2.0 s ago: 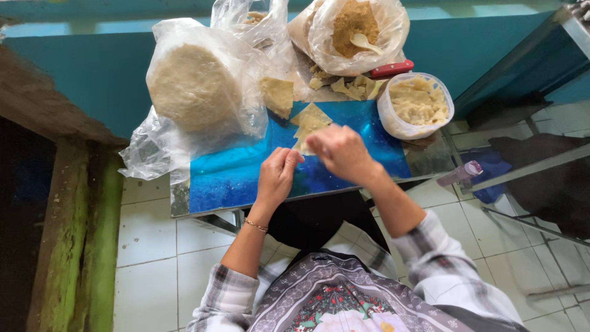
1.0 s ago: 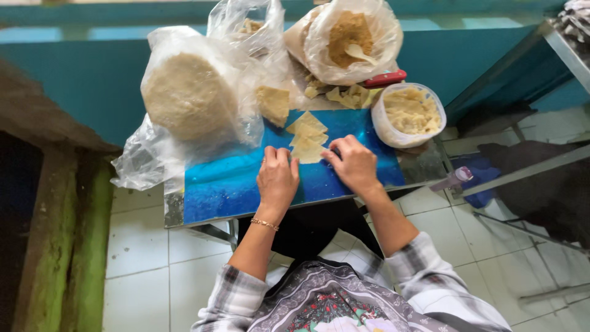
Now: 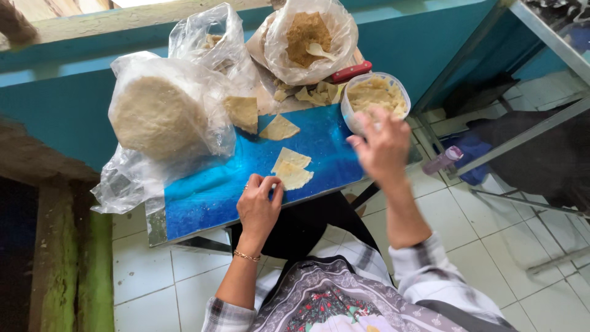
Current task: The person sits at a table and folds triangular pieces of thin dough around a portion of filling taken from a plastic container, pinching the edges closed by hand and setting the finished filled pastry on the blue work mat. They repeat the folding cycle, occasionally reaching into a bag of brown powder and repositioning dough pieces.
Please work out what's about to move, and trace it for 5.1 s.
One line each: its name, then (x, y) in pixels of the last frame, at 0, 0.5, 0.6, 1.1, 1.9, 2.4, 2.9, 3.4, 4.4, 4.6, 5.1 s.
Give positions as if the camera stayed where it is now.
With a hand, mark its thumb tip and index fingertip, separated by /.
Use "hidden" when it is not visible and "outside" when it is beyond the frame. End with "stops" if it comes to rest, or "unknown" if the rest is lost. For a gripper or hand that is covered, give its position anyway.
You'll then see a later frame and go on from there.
small white plastic spoon: (316, 50) (316, 50) (316, 50) (316, 50) (316, 50) (316, 50) (304, 56) (304, 49) (311, 48) (311, 51) (309, 59)
right hand: (348, 143)/(353, 124) (384, 128)/(387, 124) (383, 127)/(386, 122) (378, 128)/(381, 121) (305, 161)/(290, 154) (319, 80)/(310, 76) (312, 43)/(312, 44) (318, 38)/(314, 42) (320, 33)/(316, 36) (306, 54)/(304, 52) (303, 51)/(303, 44)

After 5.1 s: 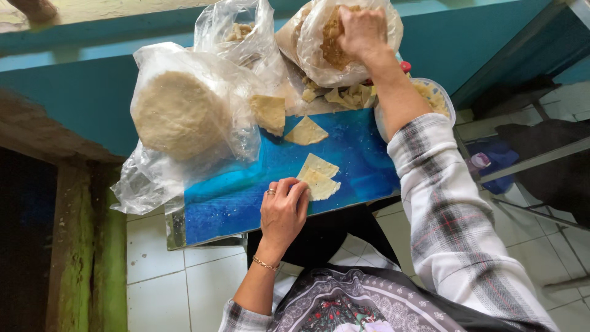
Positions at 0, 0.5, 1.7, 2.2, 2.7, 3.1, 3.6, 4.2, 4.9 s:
small white plastic spoon: (347, 60) (344, 68) (336, 51) (332, 37) (335, 50) (333, 56) (351, 40) (342, 44) (357, 73)
left hand: (306, 192)/(305, 186) (307, 196)/(305, 193) (306, 188)/(304, 182) (305, 178)/(303, 170) (305, 181)/(303, 171) (305, 181)/(304, 172) (307, 182)/(305, 174) (307, 185)/(305, 177) (305, 187)/(304, 180)
right hand: (339, 48)/(340, 40) (351, 51)/(351, 47) (354, 35)/(348, 33) outside (352, 49)/(354, 43) (347, 49)/(350, 53) (371, 29)/(369, 35) (365, 35)/(362, 39) (377, 68)/(373, 68)

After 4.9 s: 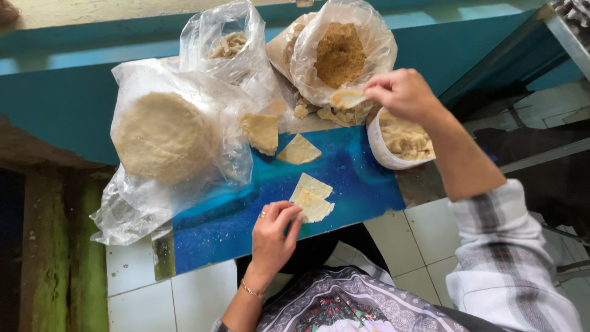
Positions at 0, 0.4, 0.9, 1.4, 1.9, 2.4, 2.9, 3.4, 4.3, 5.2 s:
small white plastic spoon: (348, 98) (316, 206) (317, 207) (318, 205) (346, 65) (336, 76) stops
triangular piece of thin dough: (314, 208) (315, 209) (315, 212) (316, 213) (317, 211) (315, 217) (319, 224) (312, 217) (317, 221) (322, 233)
left hand: (299, 216)/(298, 209) (303, 222)/(306, 211) (312, 229)/(317, 216) (300, 224)/(302, 214) (307, 223)/(306, 211) (301, 225)/(293, 222) (312, 229)/(310, 222) (310, 223)/(307, 221) (314, 230)/(309, 228) (317, 239)/(315, 239)
right hand: (369, 94)/(365, 93) (338, 203)/(336, 198) (346, 212)/(336, 202) (344, 207)/(338, 200) (360, 58)/(362, 33) (336, 217)/(342, 212) (328, 226)/(329, 219) (321, 229)/(314, 218) (325, 235)/(324, 231) (402, 173)/(407, 164)

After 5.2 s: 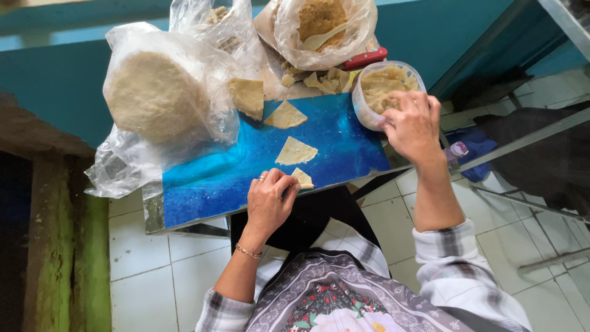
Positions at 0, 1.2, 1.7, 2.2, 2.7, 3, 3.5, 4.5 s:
triangular piece of thin dough: (301, 180) (300, 178) (299, 176) (300, 177) (305, 170) (306, 168) hidden hidden
left hand: (297, 185)/(295, 186) (297, 184)/(293, 185) (295, 184)/(291, 183) (297, 182)/(292, 182) (299, 179)/(295, 174) (302, 172)/(293, 171) outside (288, 167)/(283, 161)
right hand: (381, 125)/(384, 115) (308, 190)/(308, 181) (302, 188)/(303, 180) (305, 186)/(308, 182) (312, 170)/(310, 162) (314, 172)/(314, 158) (321, 163)/(321, 151) (307, 161)/(308, 157)

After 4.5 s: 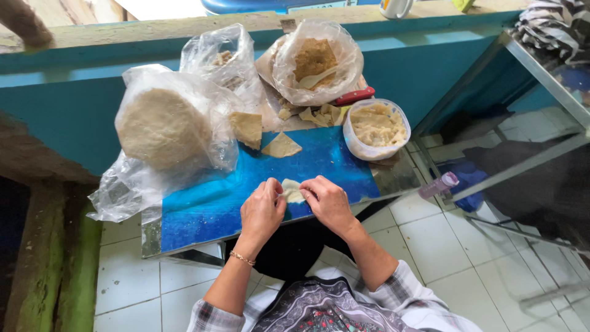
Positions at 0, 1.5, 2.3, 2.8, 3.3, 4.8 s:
small white plastic spoon: (312, 80) (312, 80) (312, 80) (308, 82) (307, 78) (294, 196)
left hand: (282, 196)/(278, 190) (282, 210)/(279, 201) (280, 210)/(278, 201) (278, 209)/(276, 199) (277, 211)/(275, 202) (274, 201)/(277, 193)
right hand: (300, 190)/(301, 186) (314, 185)/(300, 179) (315, 172)/(301, 164) (326, 65)/(326, 65) (318, 66)/(316, 68) (310, 196)/(302, 187)

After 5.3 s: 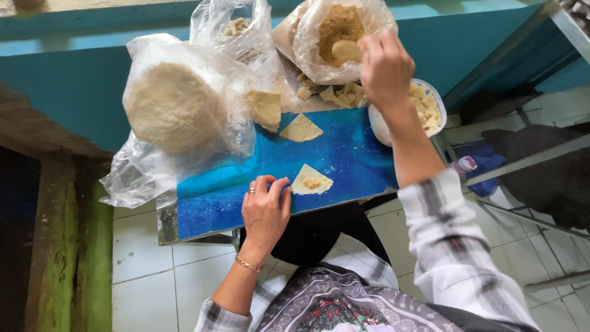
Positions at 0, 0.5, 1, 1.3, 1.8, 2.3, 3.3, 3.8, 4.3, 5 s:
small white plastic spoon: (347, 50) (336, 62) stops
left hand: (288, 189)/(285, 181) (296, 190)/(290, 188) (300, 187)/(294, 186) (300, 185)/(295, 183) (309, 194)/(307, 187) (306, 181)/(299, 180) (308, 184)/(302, 185) (313, 185)/(309, 184) (309, 185)/(309, 181) (298, 155)/(296, 158)
right hand: (363, 50)/(359, 45) (329, 185)/(336, 179) (328, 184)/(332, 179) (324, 182)/(328, 177) (316, 199)/(316, 181) (310, 182)/(312, 177) (315, 188)/(318, 185) (316, 183)/(319, 180) (318, 181)/(317, 176) (305, 163)/(305, 154)

